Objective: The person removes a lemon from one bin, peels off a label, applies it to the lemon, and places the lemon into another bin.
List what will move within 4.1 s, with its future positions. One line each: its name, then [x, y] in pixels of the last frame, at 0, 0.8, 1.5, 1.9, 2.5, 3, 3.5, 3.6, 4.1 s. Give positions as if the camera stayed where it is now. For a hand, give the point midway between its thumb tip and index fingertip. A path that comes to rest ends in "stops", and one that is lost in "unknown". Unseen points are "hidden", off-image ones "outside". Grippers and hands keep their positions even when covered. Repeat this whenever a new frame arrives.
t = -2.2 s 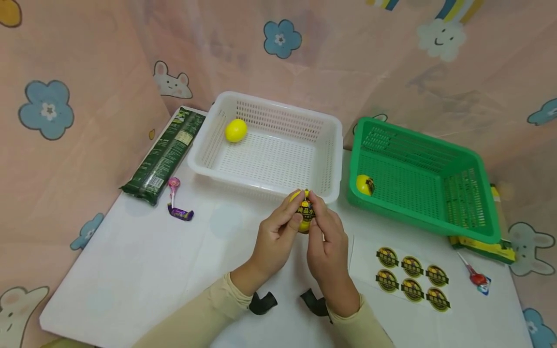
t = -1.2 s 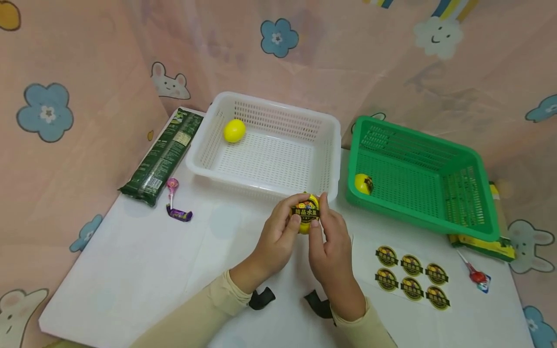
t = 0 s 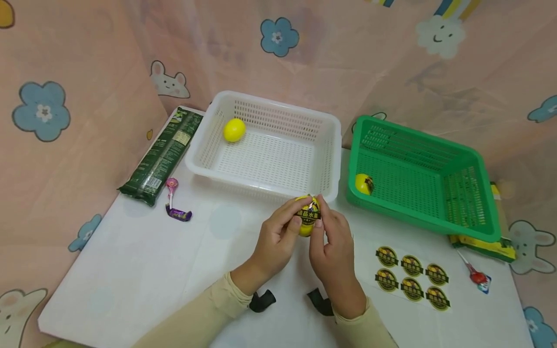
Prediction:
yellow lemon with label: [306, 216] [299, 213] [292, 208] [295, 208] [360, 166] [402, 180] [395, 198] [393, 198] [388, 198]
left hand: [315, 209] [304, 204] [294, 196] [298, 193] [378, 158] [415, 182] [416, 190] [418, 190] unknown
right hand: [326, 209] [391, 199] [461, 214] [454, 217] stops

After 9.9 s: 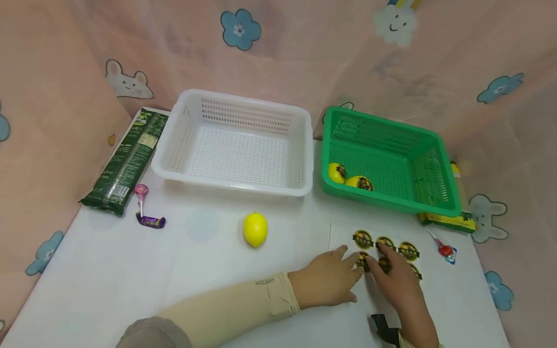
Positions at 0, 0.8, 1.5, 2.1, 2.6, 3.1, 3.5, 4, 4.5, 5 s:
yellow lemon: [255, 229] [255, 229] [255, 229] [255, 229] [255, 229] [255, 229] [256, 228] [258, 229] [265, 226] [275, 221]
round black and gold label: [362, 239] [362, 239] [364, 238] [374, 237] [381, 242] [380, 240] [333, 228] [304, 228] [303, 227] [288, 224]
left hand: [365, 281] [361, 276] [361, 276] [361, 276] [369, 283] [304, 229] [273, 224] [275, 227] [283, 225] [288, 221]
right hand: [380, 248] [377, 240] [378, 241] [391, 239] [401, 243] [398, 239] [350, 230] [322, 229] [320, 226] [310, 224]

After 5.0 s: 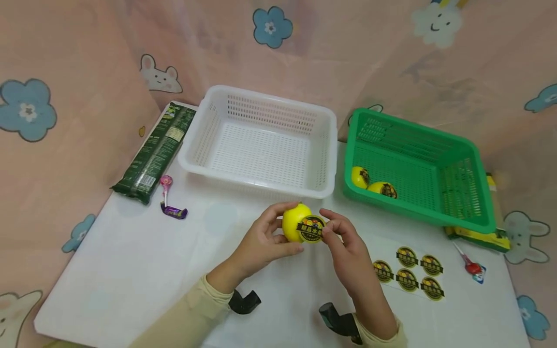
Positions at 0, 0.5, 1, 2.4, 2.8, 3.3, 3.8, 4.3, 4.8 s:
yellow lemon: [297, 223] [295, 225] [299, 228] [301, 223] [305, 222] [306, 225] [308, 229] [301, 222] [298, 224]
round black and gold label: [311, 228] [306, 230] [302, 230] [298, 226] [304, 225] [306, 226] [310, 226] [302, 219] [299, 222]
left hand: [308, 224] [303, 216] [302, 216] [302, 209] [305, 207] [303, 208] [308, 211] [302, 210] [303, 216]
right hand: [330, 229] [325, 229] [319, 227] [323, 214] [318, 217] [310, 220] [316, 216] [320, 215] [313, 217]

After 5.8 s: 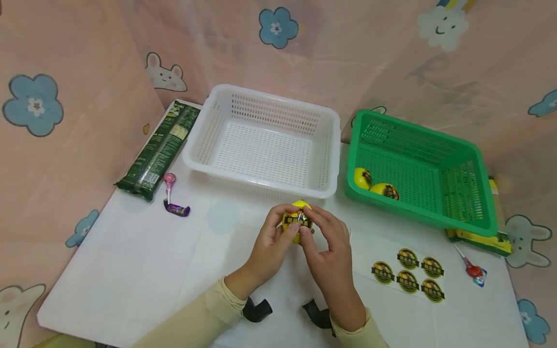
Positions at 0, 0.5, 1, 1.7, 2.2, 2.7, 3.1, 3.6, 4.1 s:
yellow lemon: [298, 221] [296, 220] [294, 222] [294, 221] [290, 218] [286, 216] [284, 215] [291, 217] hidden
round black and gold label: [298, 220] [296, 219] [295, 221] [295, 221] [290, 218] [286, 217] [284, 216] [291, 217] hidden
right hand: [311, 218] [309, 217] [309, 218] [309, 219] [315, 217] [385, 200] [432, 203] [435, 210] unknown

